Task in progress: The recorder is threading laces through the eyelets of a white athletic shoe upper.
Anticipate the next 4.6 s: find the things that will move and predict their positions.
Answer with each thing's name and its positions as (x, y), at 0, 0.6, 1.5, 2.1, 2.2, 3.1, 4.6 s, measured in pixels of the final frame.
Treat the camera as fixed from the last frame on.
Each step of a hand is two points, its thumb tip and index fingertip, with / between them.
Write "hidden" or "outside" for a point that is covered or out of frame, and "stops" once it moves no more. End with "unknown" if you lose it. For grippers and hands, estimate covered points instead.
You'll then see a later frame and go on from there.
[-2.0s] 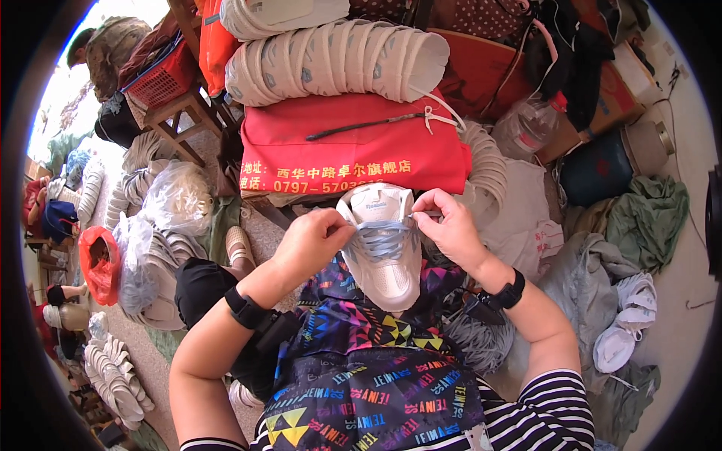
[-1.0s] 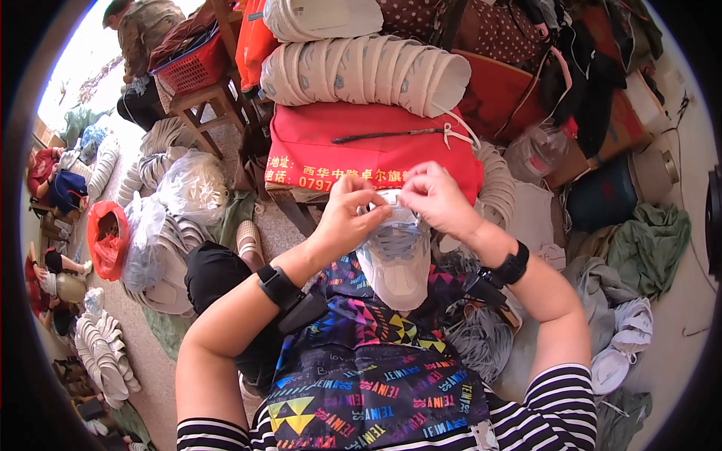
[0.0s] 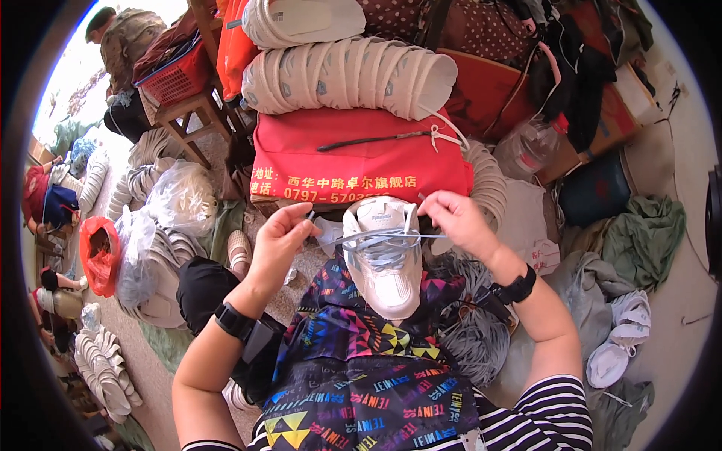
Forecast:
white athletic shoe upper: (385, 259) (385, 260) (385, 262) (388, 260) (388, 260) (389, 263) (384, 297)
white athletic shoe upper: (328, 235) (328, 235) (328, 235) (328, 235) (328, 235) (341, 262) (377, 216)
left hand: (309, 221)/(312, 209) (345, 237)/(347, 235) (360, 230)/(354, 225) (311, 255)/(309, 258) (312, 259)/(309, 260) (346, 242)/(349, 237) (312, 221)/(308, 201)
right hand: (424, 202)/(418, 210) (417, 227)/(424, 226) (400, 226)/(405, 222) (406, 218)/(407, 207) (405, 221)/(406, 209) (405, 227)/(411, 213) (414, 163)/(391, 166)

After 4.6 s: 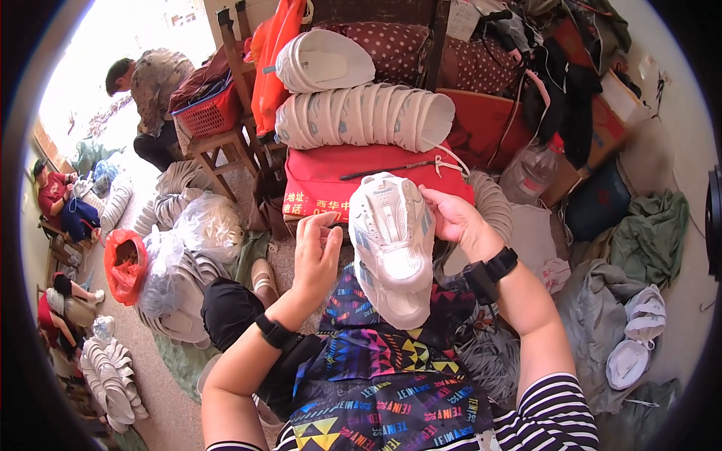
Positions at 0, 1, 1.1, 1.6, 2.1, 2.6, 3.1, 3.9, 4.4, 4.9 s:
white athletic shoe upper: (391, 231) (424, 249) (419, 244) (400, 227) (434, 217) (420, 248) (408, 260) (392, 263) stops
left hand: (337, 232)/(333, 216) (396, 247)/(385, 220) (398, 252)/(389, 222) (284, 273)/(269, 271) (272, 273)/(262, 270) (268, 271)/(263, 273) (267, 271)/(263, 275) (318, 277)/(320, 244) (370, 295)/(381, 250) (365, 295)/(386, 251)
right hand: (420, 185)/(401, 189) (410, 199)/(398, 198) (403, 195)/(391, 197) (417, 203)/(412, 195) (383, 65)/(383, 65) (441, 201)/(438, 195) (431, 214)/(429, 207) (477, 286)/(479, 285) (487, 339)/(488, 341) (494, 330)/(495, 331)

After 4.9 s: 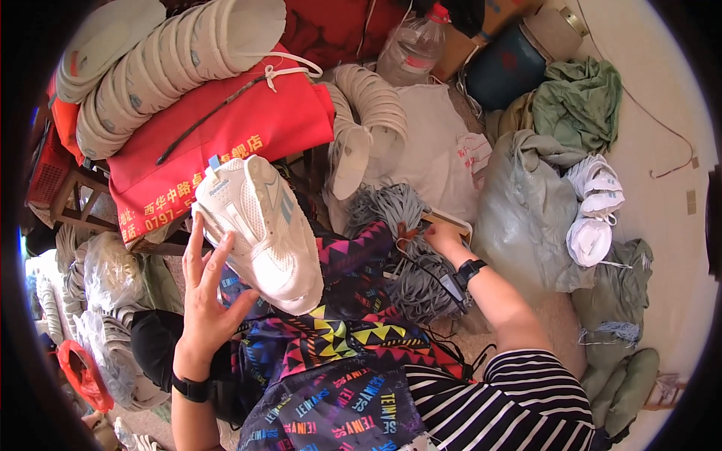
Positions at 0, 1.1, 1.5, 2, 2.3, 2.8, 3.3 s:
white athletic shoe upper: (258, 233) (253, 234) (219, 252) (219, 252) (219, 252) (241, 241) (244, 237)
light blue flat shoelace: hidden (399, 178) (264, 245) (315, 187) (275, 258) (265, 242) (267, 240)
left hand: (246, 291)/(234, 235) (232, 277)/(215, 229) (248, 297)/(269, 292) (230, 313)/(240, 311) (273, 281)/(288, 278) (246, 263)/(255, 242) (253, 262)/(261, 238)
right hand: (426, 236)/(427, 236) (404, 172)/(406, 175) (288, 201)/(282, 203) (451, 58)/(454, 52) (276, 237)/(252, 223) (283, 232)/(284, 225) (280, 227)/(286, 221)

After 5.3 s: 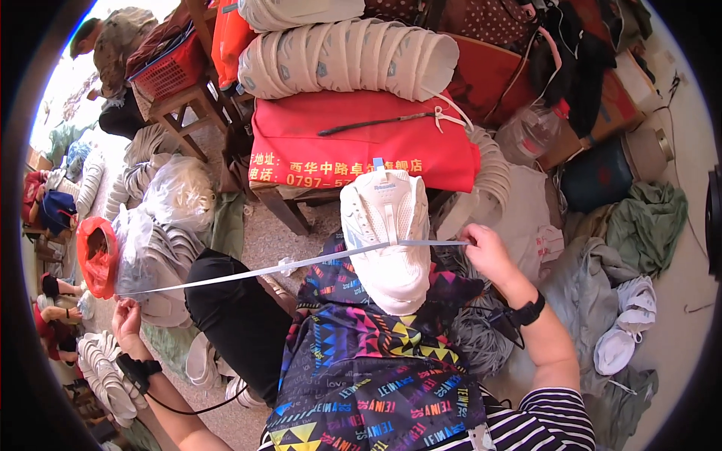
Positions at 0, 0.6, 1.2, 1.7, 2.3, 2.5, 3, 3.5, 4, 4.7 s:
light blue flat shoelace: (378, 245) (403, 239) (373, 236) (391, 241) (405, 237) (405, 238) (381, 240) (388, 242) (397, 242) (395, 245)
left hand: (117, 299)/(114, 291) (131, 255)/(130, 246) (145, 258)/(147, 250) (144, 270)/(146, 264) (139, 260)/(142, 256) (117, 270)/(120, 266) (119, 248)/(115, 235) (352, 236)/(358, 234) (375, 252)/(372, 261) (379, 250)/(375, 261)
right hand: (465, 238)/(462, 237) (594, 207)/(591, 199) (538, 284)/(534, 281) (590, 292)/(583, 282) (639, 248)/(633, 232) (633, 232)/(629, 223) (592, 211)/(586, 215) (427, 233)/(424, 234) (422, 238)/(418, 247) (417, 243)/(424, 247)

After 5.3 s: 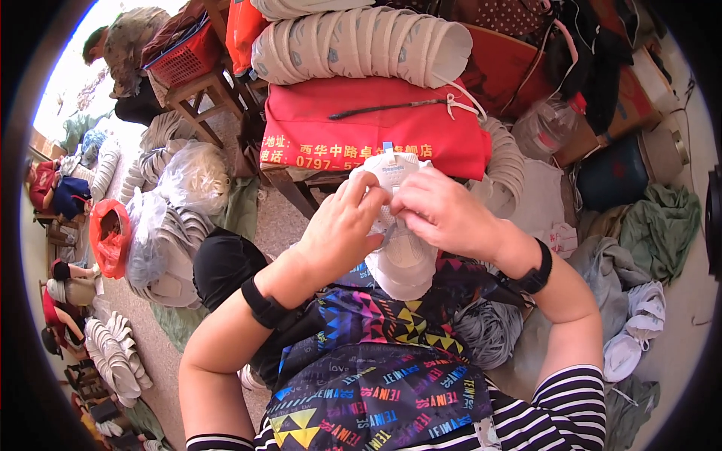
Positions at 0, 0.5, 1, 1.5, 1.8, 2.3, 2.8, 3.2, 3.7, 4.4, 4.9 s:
light blue flat shoelace: (389, 229) (383, 237) (384, 228) (393, 225) (410, 215) (416, 204) (415, 205) (411, 198) (409, 212) (399, 222) (396, 217)
left hand: (375, 234)/(381, 207) (375, 239)/(375, 218) (373, 232)/(366, 222) (373, 229)/(363, 226) (390, 214)/(381, 215) (402, 222)/(416, 176) (404, 220)/(421, 181) (413, 204)/(400, 186) (404, 212)/(421, 185) (399, 178)/(395, 161) (384, 170)/(385, 152)
right hand: (407, 215)/(406, 209) (392, 222)/(389, 218) (388, 212)/(382, 206) (383, 188)/(382, 182) (404, 187)/(408, 171) (431, 241)/(422, 215) (425, 236)/(431, 221) (423, 234)/(426, 217) (428, 231)/(433, 217) (429, 229)/(431, 217) (422, 161)/(419, 167)

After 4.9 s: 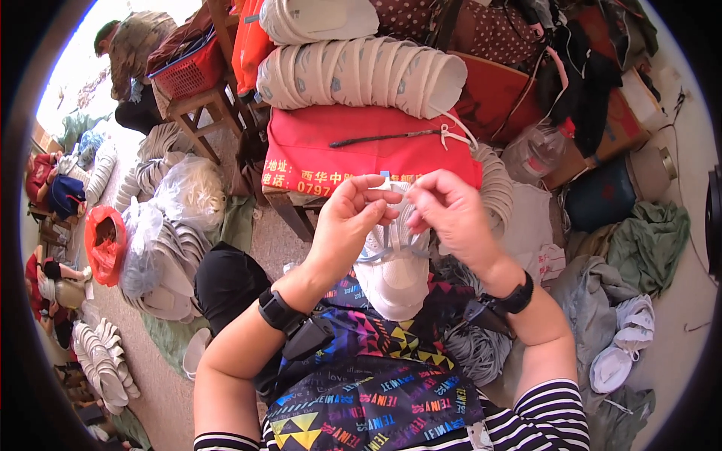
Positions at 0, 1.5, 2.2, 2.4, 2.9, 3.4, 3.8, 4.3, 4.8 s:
light blue flat shoelace: (393, 244) (472, 176) (380, 244) (383, 246) (387, 243) (393, 245) (371, 238) (376, 184) (399, 135)
left hand: (382, 199)/(384, 182) (431, 288)/(449, 296) (354, 241)/(350, 250) (369, 266)/(359, 257) (362, 249)/(355, 261) (370, 245)/(365, 257) (331, 187)/(339, 215) (323, 42)/(327, 80) outside
right hand: (418, 192)/(415, 198) (503, 50)/(500, 55) (427, 265)/(427, 263) (426, 262)/(425, 262) (430, 255)/(430, 262) (446, 243)/(445, 253) (405, 262)/(406, 249) (376, 274)/(375, 267) (388, 300)/(380, 286)

